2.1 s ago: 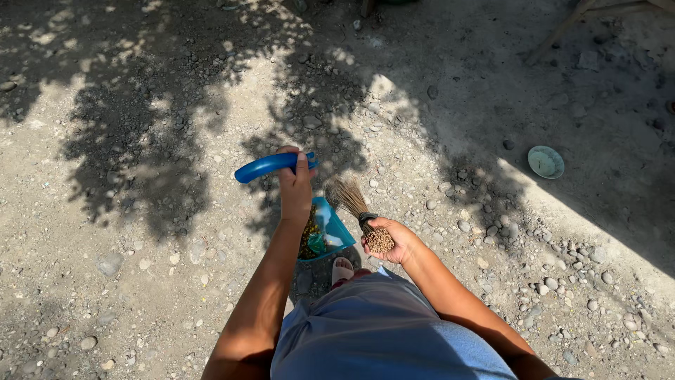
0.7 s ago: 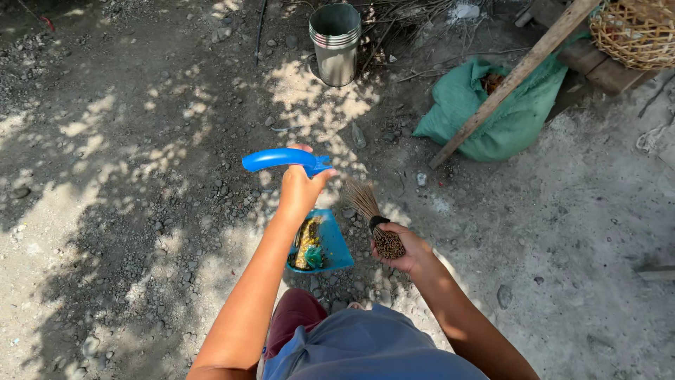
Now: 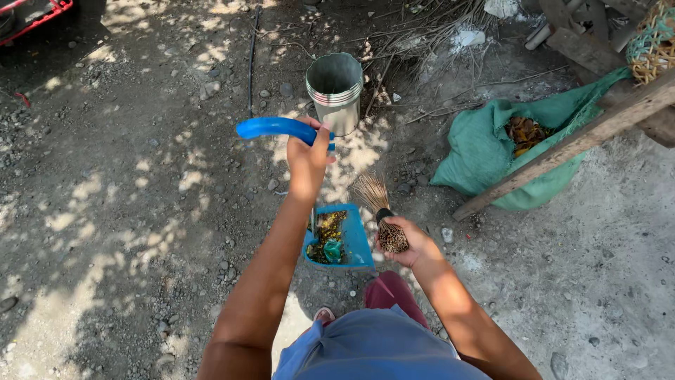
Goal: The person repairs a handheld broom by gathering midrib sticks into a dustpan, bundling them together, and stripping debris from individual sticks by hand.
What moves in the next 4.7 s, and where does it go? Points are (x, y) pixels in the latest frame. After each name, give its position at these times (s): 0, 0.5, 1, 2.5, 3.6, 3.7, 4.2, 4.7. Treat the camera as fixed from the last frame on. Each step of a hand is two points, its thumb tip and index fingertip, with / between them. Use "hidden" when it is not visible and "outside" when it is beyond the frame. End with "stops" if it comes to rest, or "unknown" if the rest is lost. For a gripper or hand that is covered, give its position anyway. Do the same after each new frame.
blue long-handled dustpan: (336, 234) (333, 89) hidden outside (355, 95) (373, 92) (426, 58) outside
handheld midrib stick broom: (383, 212) (388, 121) (377, 84) (363, 125) (385, 105) (401, 101) (477, 47) (540, 3)
left hand: (327, 125)/(320, 128) outside unknown
right hand: (387, 220)/(382, 225) (390, 119)/(387, 123) (380, 85)/(378, 92) (359, 115)/(358, 122) (390, 96)/(381, 100) (409, 94)/(400, 98) (481, 53)/(472, 57) (551, 10)/(539, 14)

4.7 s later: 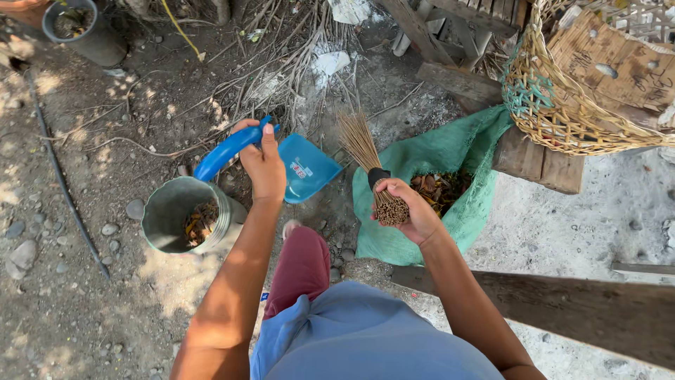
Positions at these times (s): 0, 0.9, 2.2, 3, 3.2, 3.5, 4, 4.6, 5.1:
blue long-handled dustpan: (303, 168) (325, 97) (344, 146) (315, 77) (309, 72) (302, 88) (297, 104) (297, 100) (290, 96)
handheld midrib stick broom: (377, 174) (378, 41) (387, 16) outside outside outside (330, 7) outside outside
left hand: (269, 127)/(260, 124) (297, 12)/(289, 12) (321, 102)/(321, 108) (272, 35)/(272, 41) (264, 31)/(264, 37) (281, 55)/(271, 60) (262, 64)/(257, 68) (284, 64)/(261, 68) (351, 11)/outside
right hand: (392, 187)/(381, 188) (388, 49)/(378, 56) (392, 2)/(389, 17) outside outside/(358, 3) outside/(344, 5) (345, 9)/(340, 20) (334, 4)/(329, 15) outside

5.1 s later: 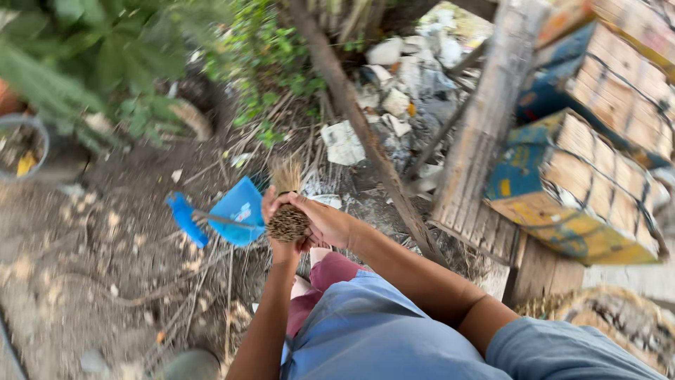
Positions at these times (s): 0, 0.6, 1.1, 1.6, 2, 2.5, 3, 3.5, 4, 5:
handheld midrib stick broom: (287, 206) (390, 102) (564, 7) (507, 47) (487, 65) (482, 94) (472, 99) (541, 49) (572, 43) (516, 87)
left hand: (300, 214)/(287, 196) (386, 141)/(373, 98) (518, 45)/outside (482, 61)/(480, 39) (471, 81)/(465, 66) (465, 79)/(457, 67) (464, 85)/(460, 76) (495, 90)/(493, 80) (498, 90)/(495, 81) (491, 90)/(488, 82)
right hand: (297, 196)/(278, 213) (373, 152)/(386, 116) (523, 39)/(535, 19) (500, 47)/(505, 43) (477, 68)/(485, 63) (482, 88)/(488, 84) (483, 91)/(487, 88) (542, 59)/(560, 46) (575, 42)/(588, 35) (508, 84)/(522, 77)

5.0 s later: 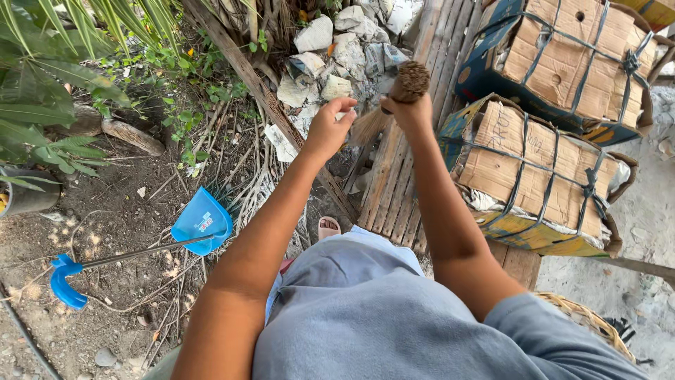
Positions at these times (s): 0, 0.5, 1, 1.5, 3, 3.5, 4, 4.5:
handheld midrib stick broom: (393, 99) (387, 71) (385, 62) (371, 60) (387, 31) (385, 58) (371, 74) (373, 58)
left hand: (354, 114)/(354, 103) (353, 111)/(353, 99) (346, 124)/(344, 109) (333, 116)/(330, 101) (332, 127)/(330, 117) stops
right hand: (383, 97)/(398, 88) (375, 78)/(391, 63) (379, 69)/(391, 61) (371, 56)/(395, 41) (391, 33)/(405, 16) (385, 56)/(398, 37) (365, 83)/(377, 61) (364, 68)/(375, 51)

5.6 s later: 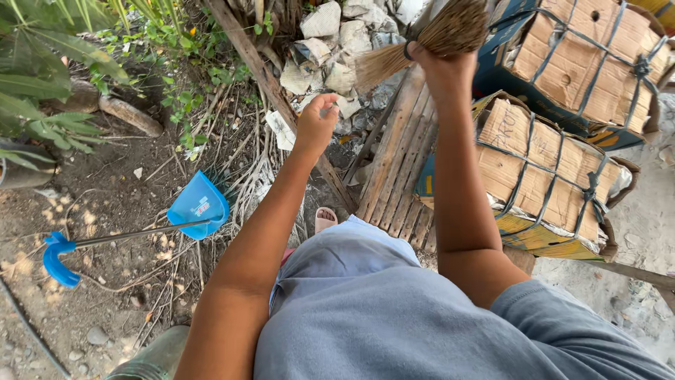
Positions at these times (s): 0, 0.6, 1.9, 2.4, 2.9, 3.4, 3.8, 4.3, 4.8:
handheld midrib stick broom: (415, 50) (399, 75) (407, 99) (415, 87) (403, 86) (409, 89) (400, 82) (399, 83) (297, 149)
left hand: (337, 108)/(336, 97) (343, 109)/(344, 101) (356, 144)/(359, 137) (352, 143)/(354, 136) (343, 141)/(345, 133) (344, 139)/(345, 131) (344, 136)/(346, 130) (337, 130)/(338, 121) (305, 143)/(267, 118)
right hand: (410, 49)/(423, 42) (395, 71)/(412, 62) (406, 96)/(416, 89) (415, 85)/(425, 78) (400, 89)/(415, 79) (404, 89)/(414, 82) (396, 83)/(406, 76) (387, 87)/(403, 71) (306, 152)/(301, 128)

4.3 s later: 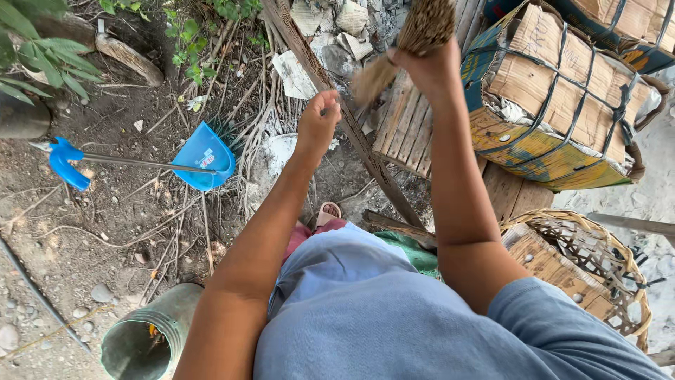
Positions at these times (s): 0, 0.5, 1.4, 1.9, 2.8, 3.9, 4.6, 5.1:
blue long-handled dustpan: (202, 159) (202, 159) (202, 159) (202, 159) (202, 159) (202, 159) (205, 176) (251, 205)
handheld midrib stick broom: (403, 51) (298, 119) (315, 178) (347, 174) (331, 168) (221, 206) (282, 199) (329, 193)
left hand: (339, 103)/(339, 93) (305, 115)/(265, 88) (300, 198)/(309, 178) (297, 200)/(302, 185) (314, 202)/(318, 188) (149, 167)/(99, 163) (128, 164)/(117, 162) (194, 199)/(173, 188)
right hand: (390, 55)/(407, 38) (306, 118)/(301, 95) (313, 190)/(312, 187) (343, 188)/(344, 189) (330, 178)/(329, 182) (222, 206)/(223, 212) (274, 215)/(283, 205) (327, 204)/(331, 202)

